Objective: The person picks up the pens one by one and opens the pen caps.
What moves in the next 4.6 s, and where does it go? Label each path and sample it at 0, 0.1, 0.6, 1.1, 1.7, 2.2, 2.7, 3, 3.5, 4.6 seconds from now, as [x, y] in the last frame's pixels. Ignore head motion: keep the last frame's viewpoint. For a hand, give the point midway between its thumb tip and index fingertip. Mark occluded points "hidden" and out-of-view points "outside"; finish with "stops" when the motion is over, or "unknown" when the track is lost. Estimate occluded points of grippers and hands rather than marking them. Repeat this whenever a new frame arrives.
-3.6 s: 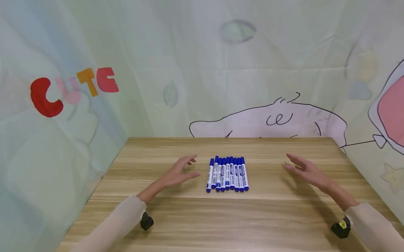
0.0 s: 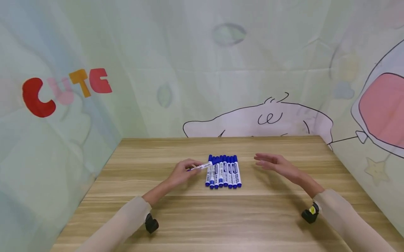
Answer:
white and blue marker pen: [201, 167] [203, 166] [209, 166] [211, 163] [213, 164] [215, 166] [217, 169] [218, 167] [213, 164] hidden
blue pen cap: [216, 162] [217, 161] [225, 162] [228, 160] [229, 162] [230, 165] [231, 170] [232, 167] [236, 164] hidden
left hand: [195, 166] [197, 166] [203, 165] [206, 164] [208, 165] [212, 166] [212, 171] [213, 169] [206, 164] unknown
right hand: [250, 158] [248, 157] [237, 155] [226, 157] [222, 161] [220, 168] [223, 173] [224, 172] [227, 166] unknown

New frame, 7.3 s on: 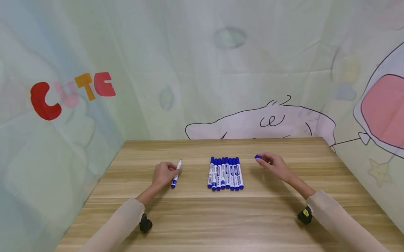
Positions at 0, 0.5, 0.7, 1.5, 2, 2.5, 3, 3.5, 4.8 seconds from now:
blue pen cap: [258, 157] [259, 158] [259, 158] [261, 159] [265, 153] [269, 153] [272, 156] [272, 160] [274, 162]
left hand: [172, 169] [173, 169] [173, 168] [174, 159] [179, 161] [185, 165] [188, 168] [189, 169] [194, 169]
right hand: [249, 159] [249, 160] [250, 160] [252, 161] [255, 156] [258, 155] [262, 156] [263, 158] [266, 157]

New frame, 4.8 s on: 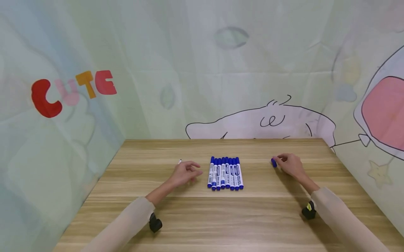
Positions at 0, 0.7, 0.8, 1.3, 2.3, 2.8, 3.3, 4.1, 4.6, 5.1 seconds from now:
white and blue marker pen: [210, 174] [210, 174] [210, 174] [210, 173] [203, 169] [202, 165] [204, 166] [211, 169] [215, 171] [216, 169]
blue pen cap: [212, 160] [212, 160] [212, 160] [213, 159] [210, 159] [214, 160] [217, 163] [227, 166] [230, 170] [231, 167]
left hand: [194, 169] [202, 167] [202, 167] [204, 169] [197, 169] [194, 165] [196, 166] [204, 168] [207, 171] [209, 169]
right hand: [266, 157] [267, 155] [264, 155] [255, 159] [254, 160] [253, 161] [252, 161] [242, 161] [231, 163] [226, 166]

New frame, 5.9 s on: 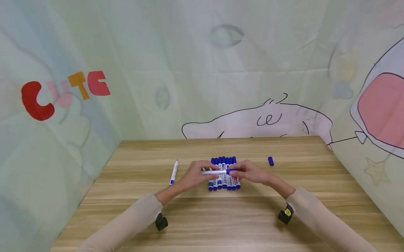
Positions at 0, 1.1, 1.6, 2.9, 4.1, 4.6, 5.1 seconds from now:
white and blue marker pen: [217, 172] [218, 171] [218, 170] [219, 169] [210, 162] [209, 163] [201, 162]
blue pen cap: [231, 172] [232, 171] [232, 170] [234, 168] [242, 166] [242, 165] [247, 163]
left hand: [212, 172] [213, 172] [213, 171] [214, 170] [204, 162] [202, 163] [194, 162]
right hand: [221, 173] [223, 173] [223, 171] [223, 173] [232, 168] [233, 166] [238, 166]

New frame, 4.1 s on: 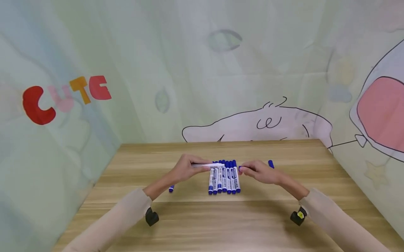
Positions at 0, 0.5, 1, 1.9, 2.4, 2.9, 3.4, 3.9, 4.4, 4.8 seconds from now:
white and blue marker pen: [210, 165] [208, 167] [200, 165] [175, 169] [166, 172] [167, 176] [168, 177] stops
blue pen cap: [241, 169] [241, 168] [247, 166] [255, 168] [255, 167] [256, 168] [256, 169] [259, 168] [266, 164] [272, 158]
left hand: [203, 165] [201, 167] [194, 165] [170, 165] [161, 168] [162, 173] [163, 174] [164, 173] [162, 168] [169, 168]
right hand: [231, 171] [232, 169] [238, 169] [243, 168] [245, 168] [247, 168] [248, 170] [251, 170] [257, 166] [263, 159]

